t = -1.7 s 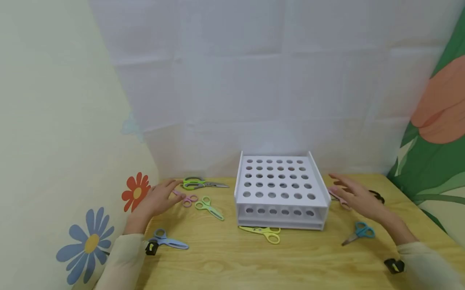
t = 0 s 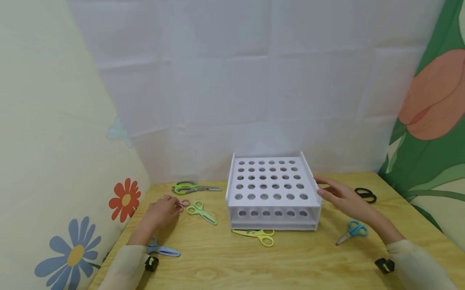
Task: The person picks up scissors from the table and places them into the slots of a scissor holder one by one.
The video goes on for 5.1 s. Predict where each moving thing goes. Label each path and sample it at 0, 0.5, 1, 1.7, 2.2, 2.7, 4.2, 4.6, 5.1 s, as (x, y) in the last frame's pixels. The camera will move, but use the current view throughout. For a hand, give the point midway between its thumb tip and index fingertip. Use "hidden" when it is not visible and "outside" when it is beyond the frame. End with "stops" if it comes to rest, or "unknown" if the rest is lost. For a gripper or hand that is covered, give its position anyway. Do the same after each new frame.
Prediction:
pink craft scissors: (182, 205) (177, 202) (177, 202) (179, 202) (176, 193) (175, 195) (206, 188) (212, 186) (221, 184)
left hand: (173, 209) (170, 213) (169, 213) (168, 204) (165, 194) (164, 186) (186, 178) (189, 178) (198, 182)

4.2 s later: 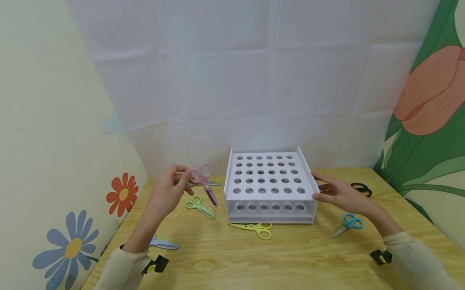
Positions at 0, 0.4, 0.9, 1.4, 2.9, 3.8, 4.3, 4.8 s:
pink craft scissors: (205, 183) (211, 181) (219, 179) (226, 181) (236, 187) stops
left hand: (184, 173) (188, 173) (197, 177) (206, 182) (220, 182) (220, 185) (219, 182) (209, 176)

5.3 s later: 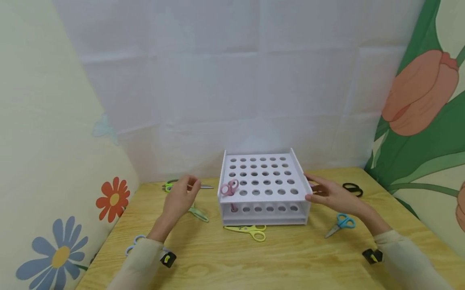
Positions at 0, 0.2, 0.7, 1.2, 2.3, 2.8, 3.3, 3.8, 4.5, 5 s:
light green craft scissors: (197, 213) (197, 213) (197, 213) (193, 210) (193, 210) (196, 209) (198, 204) (199, 205) (202, 203) (200, 200)
left hand: (191, 182) (187, 184) (179, 192) (175, 205) (178, 208) (182, 203) (183, 196) (186, 193) (188, 188) (186, 182)

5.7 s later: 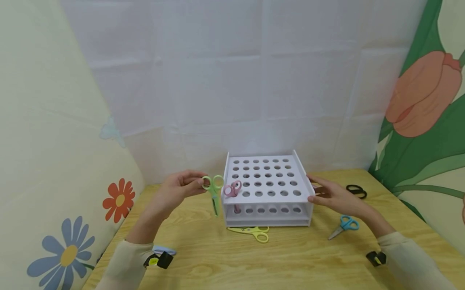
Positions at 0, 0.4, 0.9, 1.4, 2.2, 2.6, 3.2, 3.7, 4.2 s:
light green craft scissors: (214, 192) (217, 189) (229, 184) (240, 175) (244, 182) (245, 187) stops
left hand: (197, 180) (199, 177) (210, 173) (223, 166) (231, 176) (235, 183) (235, 188) (236, 189) (234, 184)

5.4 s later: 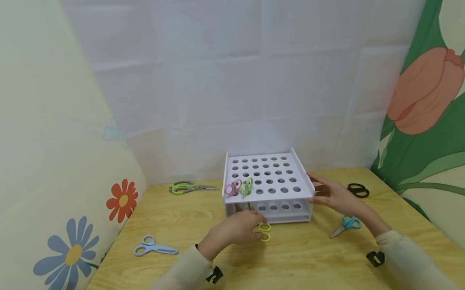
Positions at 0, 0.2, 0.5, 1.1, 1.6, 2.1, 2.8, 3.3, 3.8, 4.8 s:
yellow craft scissors: (262, 231) (262, 231) (264, 232) (265, 237) (263, 239) (266, 236) (270, 220) (265, 217) (256, 189) (254, 181)
left hand: (258, 231) (258, 233) (259, 236) (258, 241) (257, 244) (259, 237) (267, 216) (262, 208) (248, 183) (247, 175)

